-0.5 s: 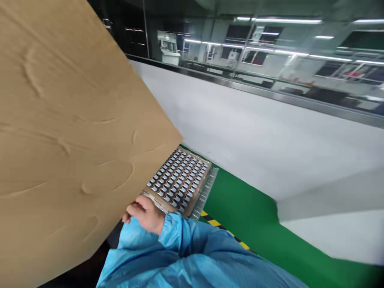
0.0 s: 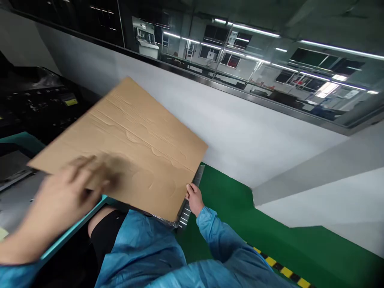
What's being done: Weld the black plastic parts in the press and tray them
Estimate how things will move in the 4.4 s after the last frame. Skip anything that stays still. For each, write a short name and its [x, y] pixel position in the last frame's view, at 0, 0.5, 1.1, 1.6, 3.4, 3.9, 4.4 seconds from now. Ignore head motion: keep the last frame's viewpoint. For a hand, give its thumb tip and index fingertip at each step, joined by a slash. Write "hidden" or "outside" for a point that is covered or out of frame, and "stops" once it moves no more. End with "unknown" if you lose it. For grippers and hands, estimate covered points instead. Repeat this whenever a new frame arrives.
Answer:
brown cardboard sheet: [129, 148] [147, 170] [146, 167] [146, 163] [132, 163] stops
left hand: [108, 182]/[106, 165] [132, 206]/[138, 193] [135, 204]/[140, 193] [134, 204]/[138, 190] [131, 207]/[136, 193] [132, 208]/[135, 194] [130, 207]/[134, 190]
right hand: [186, 185]/[188, 190] [183, 183]/[186, 189] [183, 183]/[188, 188] [195, 187]/[197, 188] [194, 189]/[195, 188] [196, 191]/[195, 191] unknown

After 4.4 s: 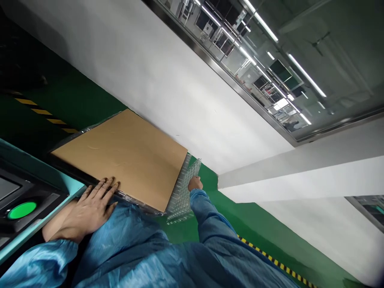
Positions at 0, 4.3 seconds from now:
left hand: [115, 201]/[119, 181] [128, 182]/[119, 183]

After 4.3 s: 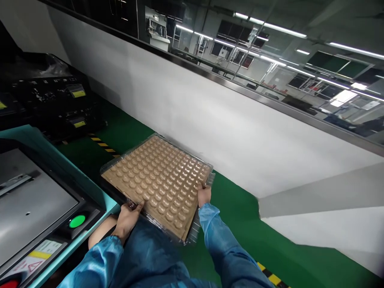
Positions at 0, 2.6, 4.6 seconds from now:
clear plastic blister tray: [159, 183] [150, 180] [160, 235]
clear plastic blister tray: [159, 181] [152, 178] outside
left hand: [148, 203]/[140, 204] [144, 211]/[137, 211] unknown
right hand: [198, 183]/[202, 186] [208, 191]/[211, 191] outside

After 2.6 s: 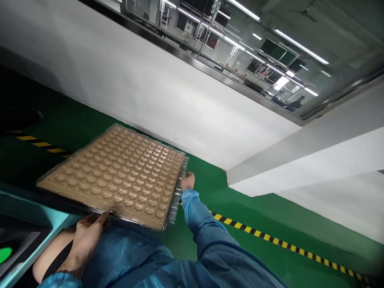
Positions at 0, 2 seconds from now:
clear plastic blister tray: [119, 174] [121, 237]
clear plastic blister tray: [119, 172] outside
right hand: [183, 173]/[186, 172] [340, 152]/[309, 139]

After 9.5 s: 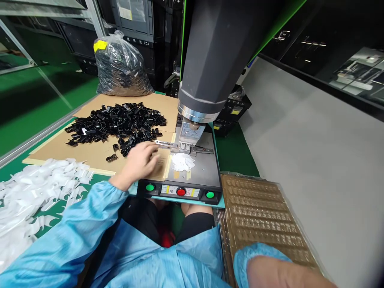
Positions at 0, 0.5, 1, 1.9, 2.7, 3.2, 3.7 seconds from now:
small black plastic part: [112, 158] [110, 157] [141, 165] [141, 166] [160, 170] [183, 148] [182, 150]
small black plastic part: hidden hidden hidden [152, 150] [202, 172] [191, 151] [187, 151]
left hand: [157, 156]/[158, 148] [114, 159]/[115, 155] [145, 168]/[145, 161] [148, 169]/[148, 167] [158, 173]/[158, 169] [183, 149]/[181, 147] [183, 153]/[183, 146]

